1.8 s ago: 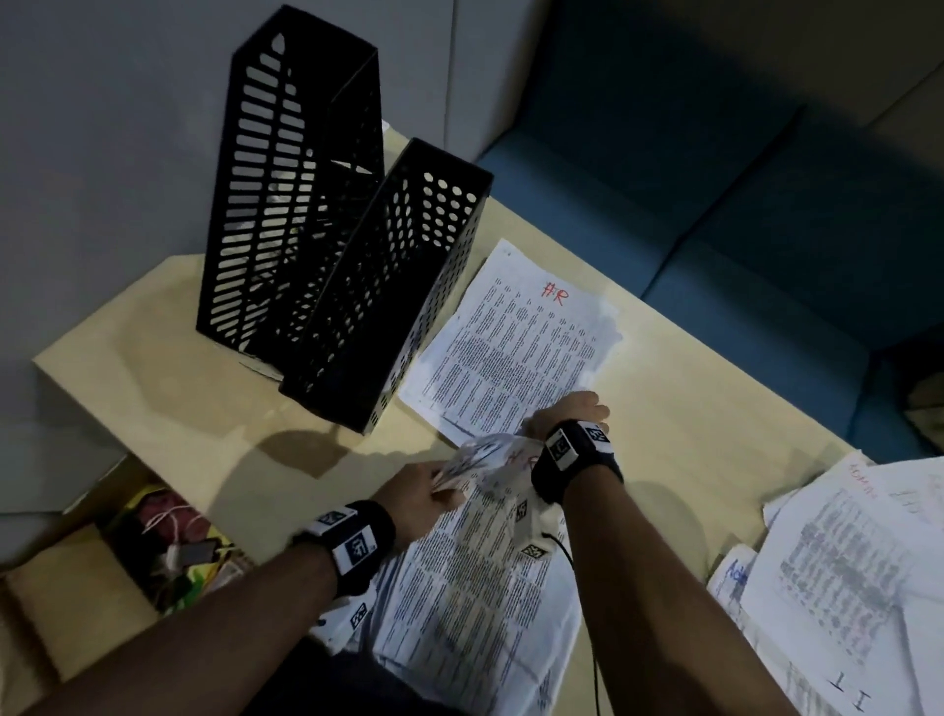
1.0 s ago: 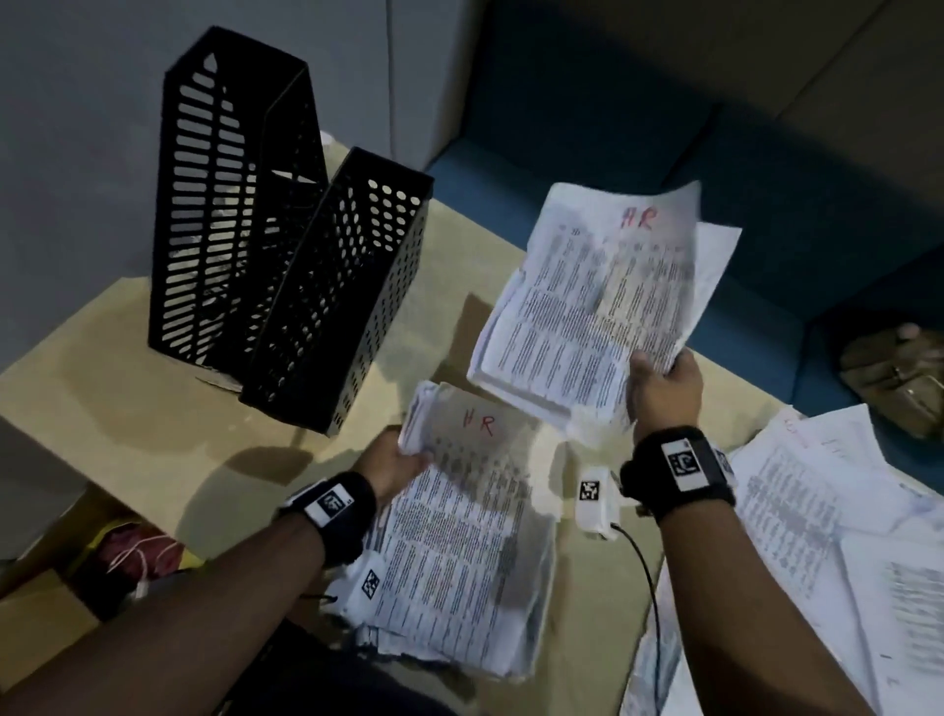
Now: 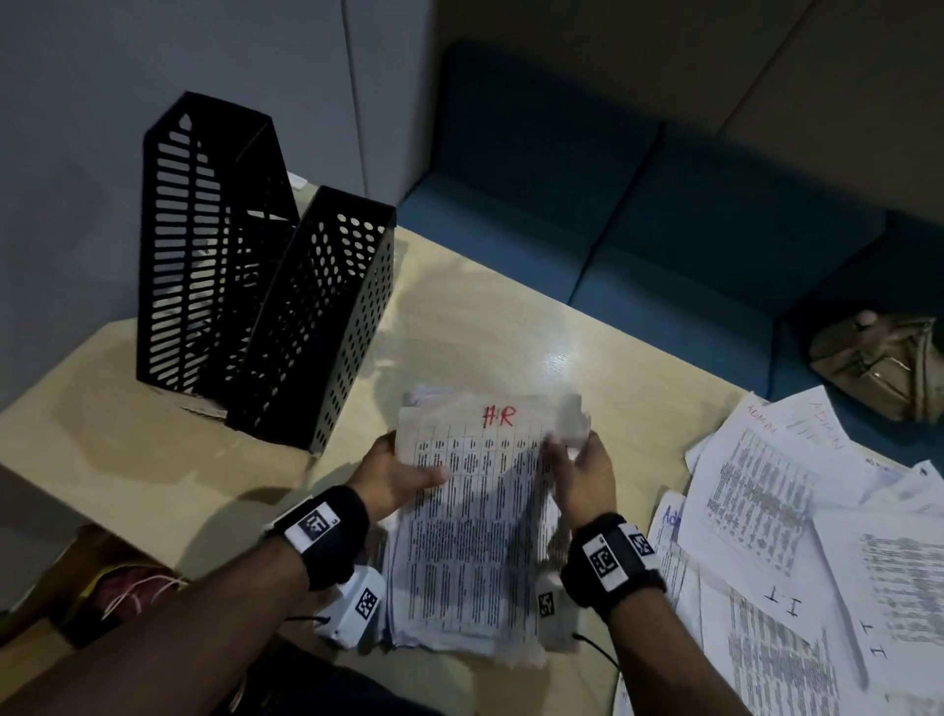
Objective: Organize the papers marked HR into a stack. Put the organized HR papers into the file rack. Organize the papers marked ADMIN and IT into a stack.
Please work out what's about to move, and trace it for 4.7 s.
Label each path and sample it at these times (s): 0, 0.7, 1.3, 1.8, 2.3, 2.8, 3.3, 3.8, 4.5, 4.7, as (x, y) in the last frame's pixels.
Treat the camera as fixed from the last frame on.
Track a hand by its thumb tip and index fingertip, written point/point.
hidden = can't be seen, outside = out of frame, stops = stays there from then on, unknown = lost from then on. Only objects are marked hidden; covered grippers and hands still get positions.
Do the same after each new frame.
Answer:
thick stack of HR papers: (475, 524) (523, 397) (465, 388) (242, 190) (349, 269) (357, 314) stops
stack of ADMIN and IT papers: hidden hidden hidden hidden hidden hidden (774, 513) (785, 516) (778, 554) (771, 535)
printed sheet marked ADMIN and IT: (892, 598) (892, 598) (892, 598) (892, 598) (892, 598) (892, 598) (892, 598) (932, 598) (908, 561) (757, 593)
left hand: (452, 471)/(437, 440) (446, 410)/(487, 385) (376, 374)/(399, 361) (90, 236)/(116, 223) (284, 317)/(290, 294) (427, 377)/(410, 309) (632, 544)/(683, 547) (702, 535)/(670, 497) (694, 555)/(711, 515) (767, 543)/(718, 513)
right hand: (545, 425)/(556, 434) (554, 394)/(623, 344) (482, 386)/(502, 376) (295, 368)/(301, 310) (315, 333)/(324, 290) (457, 377)/(448, 347) (839, 667)/(837, 635) (863, 671)/(857, 637) (877, 669)/(869, 620) (807, 692)/(755, 649)

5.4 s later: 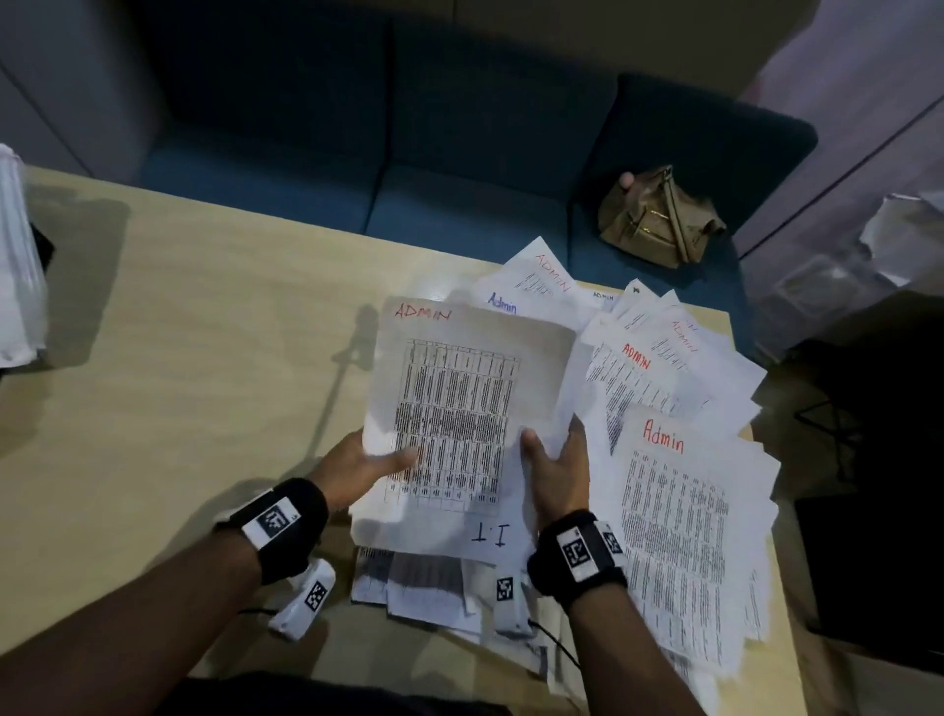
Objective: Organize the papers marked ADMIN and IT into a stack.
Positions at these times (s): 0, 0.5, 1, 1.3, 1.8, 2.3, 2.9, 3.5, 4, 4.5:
stack of ADMIN and IT papers: (457, 428) (441, 495) (440, 494) (440, 498) (443, 496) (442, 478) (377, 466) (330, 461) (326, 448) (412, 494)
sheets marked ADMIN and IT: hidden (540, 488) (642, 548) (646, 541) (682, 462) (456, 456) hidden hidden hidden hidden
sheets with black ADMIN heading: hidden hidden hidden hidden hidden hidden (508, 425) (463, 497) (552, 378) (422, 487)
left hand: (423, 450)/(413, 426) (387, 458)/(380, 445) (390, 457)/(383, 444) (391, 455)/(381, 437) (391, 454)/(382, 439) (373, 408)/(383, 425) (335, 442)/(330, 441) (272, 426)/(277, 415) (280, 418)/(269, 408) (380, 435)/(384, 424)
right hand: (523, 425)/(551, 404) (573, 485)/(620, 471) (702, 551)/(714, 556) (717, 542)/(728, 531) (792, 472)/(781, 463) (525, 460)/(526, 449) (479, 432)/(501, 413) (521, 467)/(537, 457) (602, 357)/(594, 380) (490, 445)/(505, 432)

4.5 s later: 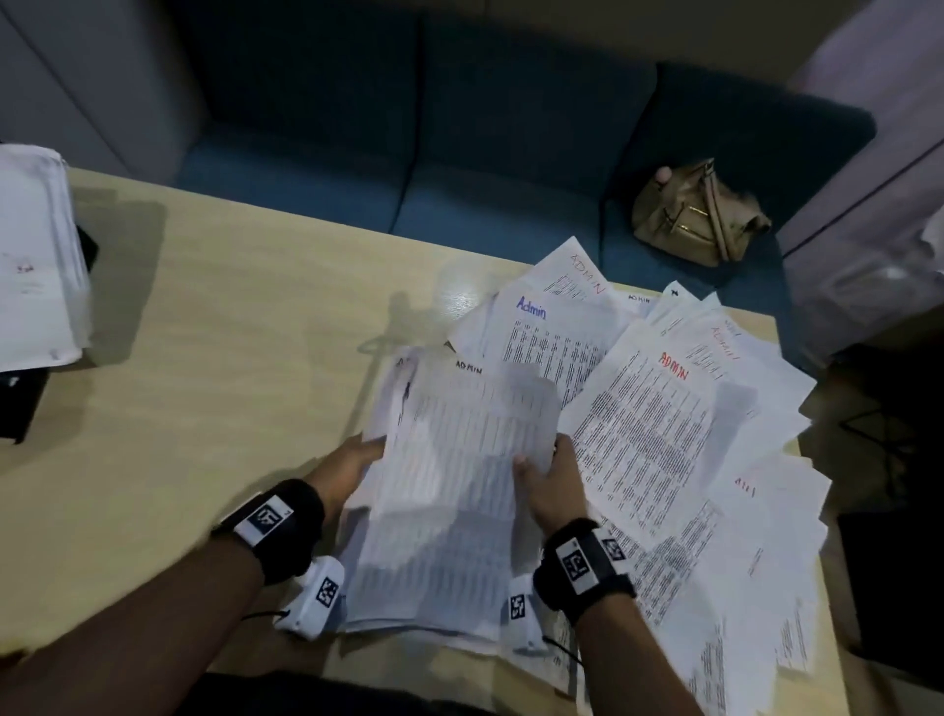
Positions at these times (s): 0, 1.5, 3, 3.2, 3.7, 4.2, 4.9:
stack of ADMIN and IT papers: (440, 502) (387, 512) (397, 503) (396, 518) (402, 547) (418, 508) (420, 501)
sheets with black ADMIN heading: (450, 495) (395, 509) hidden hidden hidden hidden hidden
sheets with red ADMIN heading: (645, 431) (647, 432) (391, 502) (387, 520) hidden hidden hidden
printed sheets marked ADMIN and IT: hidden hidden (650, 542) (650, 542) (650, 542) (648, 537) (671, 436)
left hand: (409, 441)/(412, 428) (346, 431)/(338, 397) (345, 401)/(327, 385) (347, 437)/(341, 391) (375, 466)/(362, 421) (383, 434)/(378, 397) (388, 431)/(373, 392)
right hand: (519, 453)/(535, 439) (655, 473)/(711, 478) (472, 491)/(483, 458) (462, 469)/(494, 432) (479, 407)/(461, 404) (682, 535)/(749, 560) (747, 438)/(748, 472)

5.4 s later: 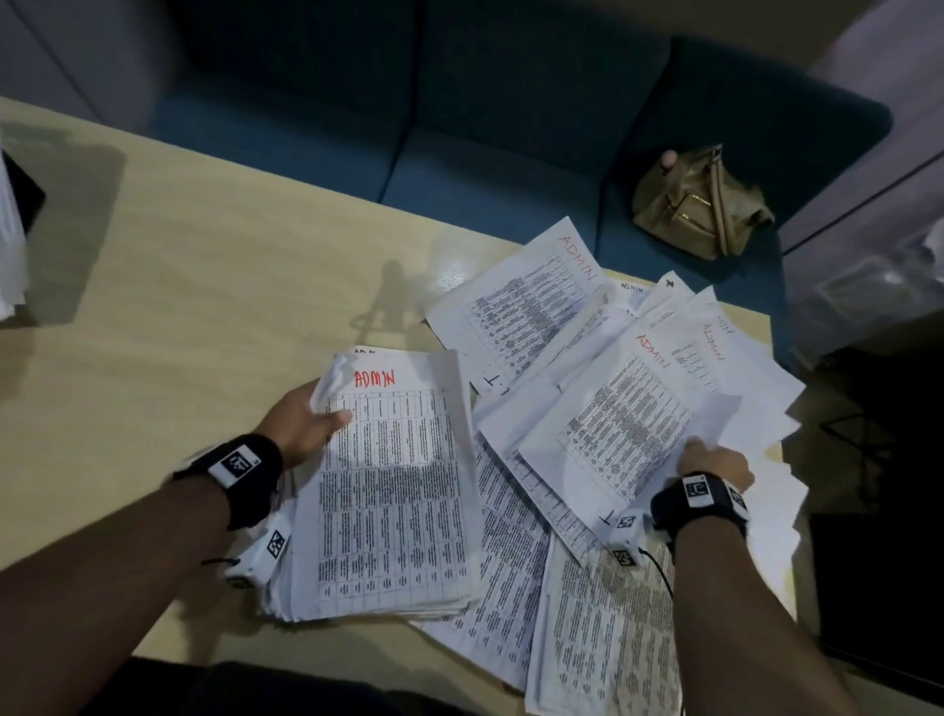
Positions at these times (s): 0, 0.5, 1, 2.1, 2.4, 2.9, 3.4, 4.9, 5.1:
stack of ADMIN and IT papers: (383, 484) (384, 484) (388, 515) (368, 509) (359, 506) (357, 495) (363, 501) (372, 518) (372, 517)
printed sheets marked ADMIN and IT: (627, 421) (622, 422) (397, 528) (363, 518) (357, 504) hidden hidden hidden hidden
sheets with large red ADMIN heading: hidden hidden (644, 388) (644, 388) (644, 388) (633, 389) (628, 415) (389, 464) (385, 466)
left hand: (352, 413)/(338, 361) (354, 415)/(341, 376) (339, 374)/(345, 381) (315, 405)/(319, 367) (303, 378)/(302, 374) (314, 410)/(312, 390) (318, 432)/(300, 384) (343, 381)/(328, 330) (342, 390)/(352, 335)
right hand: (699, 442)/(708, 463) (729, 413)/(706, 446) (483, 446)/(488, 478) (415, 438)/(420, 437) (431, 423)/(442, 421) (549, 376)/(577, 369) (673, 450)/(716, 460) (454, 483)/(483, 422) (459, 405)/(494, 361)

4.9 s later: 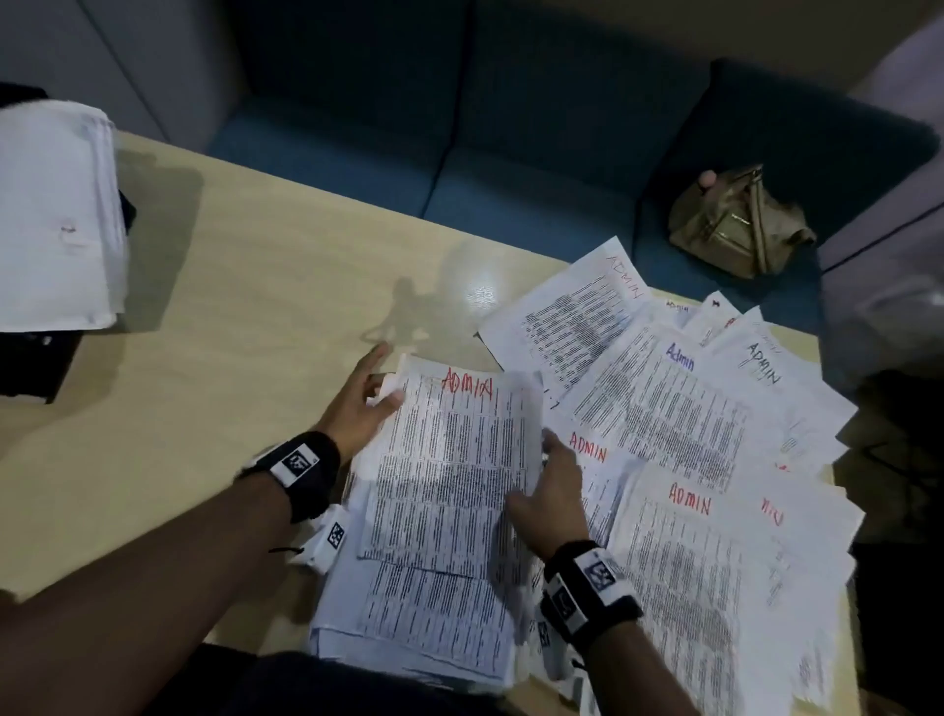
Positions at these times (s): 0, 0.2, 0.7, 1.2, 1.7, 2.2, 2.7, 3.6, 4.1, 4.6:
stack of ADMIN and IT papers: (431, 524) (431, 523) (421, 540) (429, 535) (420, 532) (423, 533) (414, 550) (425, 545) (440, 496) (437, 500)
sheets with large red ADMIN heading: (450, 472) (447, 474) (426, 518) hidden hidden hidden hidden hidden hidden hidden
printed sheet with red ADMIN heading: (681, 583) (681, 583) (681, 583) (681, 583) (660, 615) (652, 606) (486, 541) (439, 563) hidden hidden
printed sheets with red ADMIN heading: (593, 480) (593, 480) (593, 480) (593, 480) (593, 480) (593, 480) (586, 502) (575, 538) (643, 485) (680, 480)
left hand: (405, 391)/(391, 343) (403, 400)/(414, 348) (405, 425)/(412, 410) (407, 438)/(397, 406) (398, 431)/(388, 400) (399, 431)/(389, 402) (406, 401)/(407, 387) (396, 455)/(408, 393) (401, 411)/(384, 382) (399, 436)/(394, 409)
right hand: (508, 493)/(535, 434) (514, 418)/(548, 375) (449, 435)/(446, 400) (553, 420)/(555, 394) (697, 557)/(756, 569) (708, 535)/(712, 536) (542, 442)/(557, 435) (624, 508)/(673, 504) (719, 469)/(734, 475) (741, 486)/(767, 486)

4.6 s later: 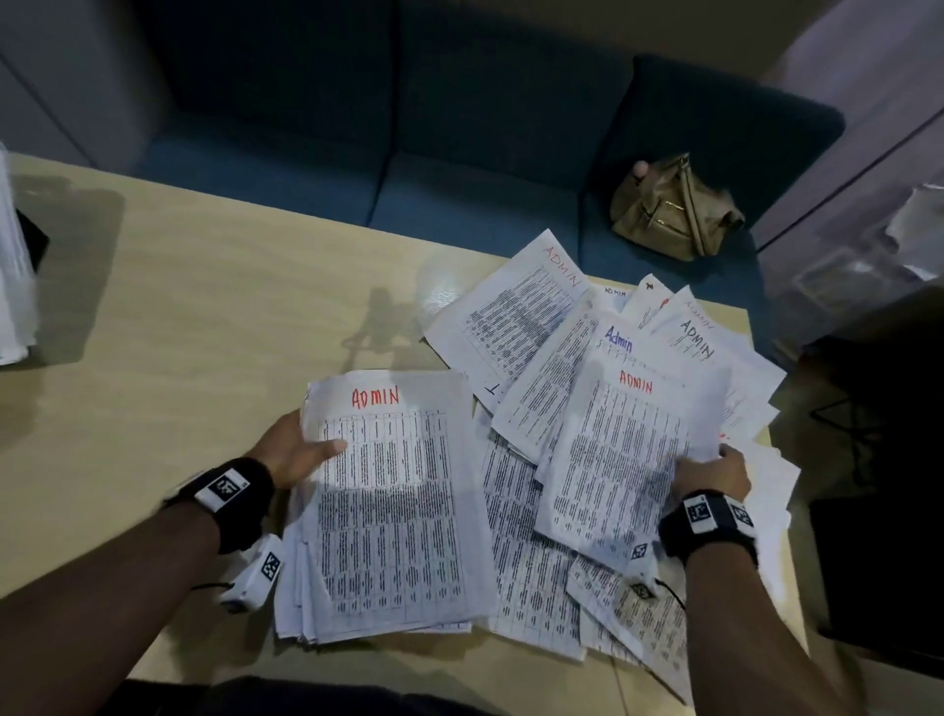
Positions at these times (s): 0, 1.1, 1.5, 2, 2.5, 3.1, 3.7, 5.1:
stack of ADMIN and IT papers: (391, 505) (376, 523) (361, 540) (362, 542) (351, 510) (353, 506) (357, 507) (369, 496)
printed sheets with red ADMIN heading: (627, 458) (364, 534) (345, 547) hidden hidden hidden hidden hidden
table sheet with red ADMIN heading: (649, 558) (649, 558) (649, 558) (649, 558) (649, 558) (609, 546) (626, 546) (346, 488)
sheet with small red ADMIN heading: hidden (570, 393) (570, 393) (570, 393) (583, 392) (578, 385) (578, 385) (385, 353)
left hand: (346, 444)/(341, 418) (335, 434)/(323, 379) (321, 441)/(337, 382) (334, 446)/(324, 401) (309, 427)/(304, 399) (313, 423)/(297, 411) (313, 422)/(297, 410) (306, 396)/(293, 393)
right hand: (684, 458)/(708, 455) (443, 450)/(468, 432) (408, 431)/(414, 395) (558, 402)/(584, 392) (596, 435)/(622, 427) (642, 500)/(676, 489) (688, 517)/(704, 529) (483, 439)/(486, 425)

